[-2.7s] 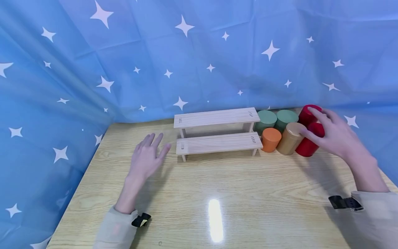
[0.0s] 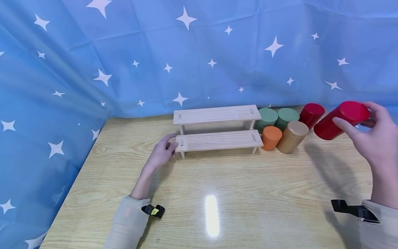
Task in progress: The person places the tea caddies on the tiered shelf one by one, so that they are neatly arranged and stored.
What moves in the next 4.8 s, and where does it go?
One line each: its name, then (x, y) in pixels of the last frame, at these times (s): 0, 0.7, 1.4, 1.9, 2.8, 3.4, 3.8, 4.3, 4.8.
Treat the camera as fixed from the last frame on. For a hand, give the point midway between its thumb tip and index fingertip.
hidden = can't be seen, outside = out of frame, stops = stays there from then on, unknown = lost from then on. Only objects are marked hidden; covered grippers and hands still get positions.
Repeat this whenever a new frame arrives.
tall red tea caddy: (341, 120) (316, 119) (259, 124) (230, 128) (199, 133) (192, 131) stops
right hand: (357, 111) (329, 108) (268, 116) (235, 121) (200, 126) (194, 124) (194, 121) (210, 119) (235, 112)

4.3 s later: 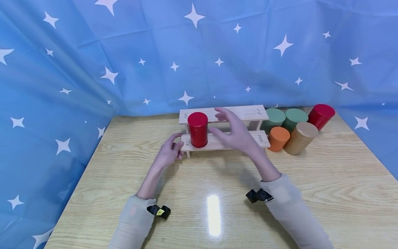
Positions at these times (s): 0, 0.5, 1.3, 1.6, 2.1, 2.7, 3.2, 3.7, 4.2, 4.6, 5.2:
gold tea caddy: (301, 138) (301, 138) (301, 138) (301, 138) (301, 138) (304, 138) (305, 138) (316, 126) (303, 121) (281, 127) (261, 131)
right hand: (217, 118) (243, 112) (283, 111) (298, 111) (305, 123) (307, 134) (311, 132) (320, 121) (309, 117) (285, 121) (265, 126)

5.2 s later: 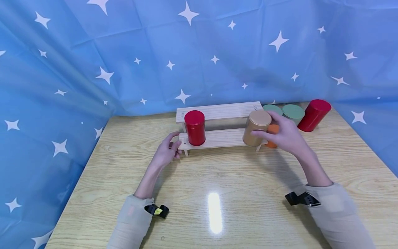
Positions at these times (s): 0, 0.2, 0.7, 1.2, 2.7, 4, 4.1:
gold tea caddy: (256, 128) (250, 128) (231, 129) (222, 128) stops
right hand: (261, 123) (255, 125) (235, 127) (225, 126) (241, 120) (281, 122) (280, 124)

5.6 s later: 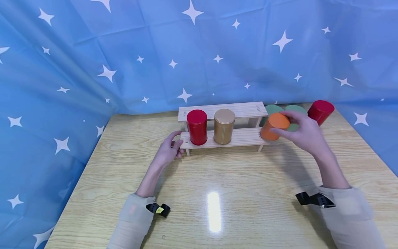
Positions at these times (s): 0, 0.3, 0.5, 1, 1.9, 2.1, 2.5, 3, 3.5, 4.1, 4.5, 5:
small orange tea caddy: (274, 127) (262, 132) (258, 132) (249, 132) (245, 130) stops
right hand: (280, 122) (267, 127) (261, 127) (253, 126) (249, 125) (251, 125) (260, 122) (287, 111) (314, 103) (336, 101) (332, 106) (327, 109)

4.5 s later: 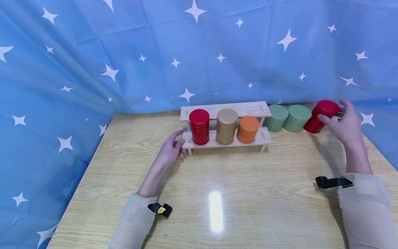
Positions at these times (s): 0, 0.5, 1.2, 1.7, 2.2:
tall red tea caddy: (321, 117) (322, 117) (331, 98) (302, 94) (276, 89)
right hand: (338, 106) (332, 109) (345, 89) (316, 85) (289, 80)

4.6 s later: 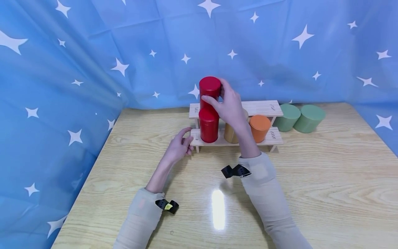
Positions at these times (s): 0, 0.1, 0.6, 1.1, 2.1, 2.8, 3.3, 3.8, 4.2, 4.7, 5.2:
green tea caddy: (309, 119) (309, 119) (309, 119) (309, 119) (309, 119) (309, 119) (309, 119) (309, 119) (311, 119) (319, 114) (323, 100)
right hand: (213, 88) (213, 88) (215, 86) (224, 77) (266, 81) (302, 88) (321, 103) (317, 111) (317, 113) (325, 109) (329, 95)

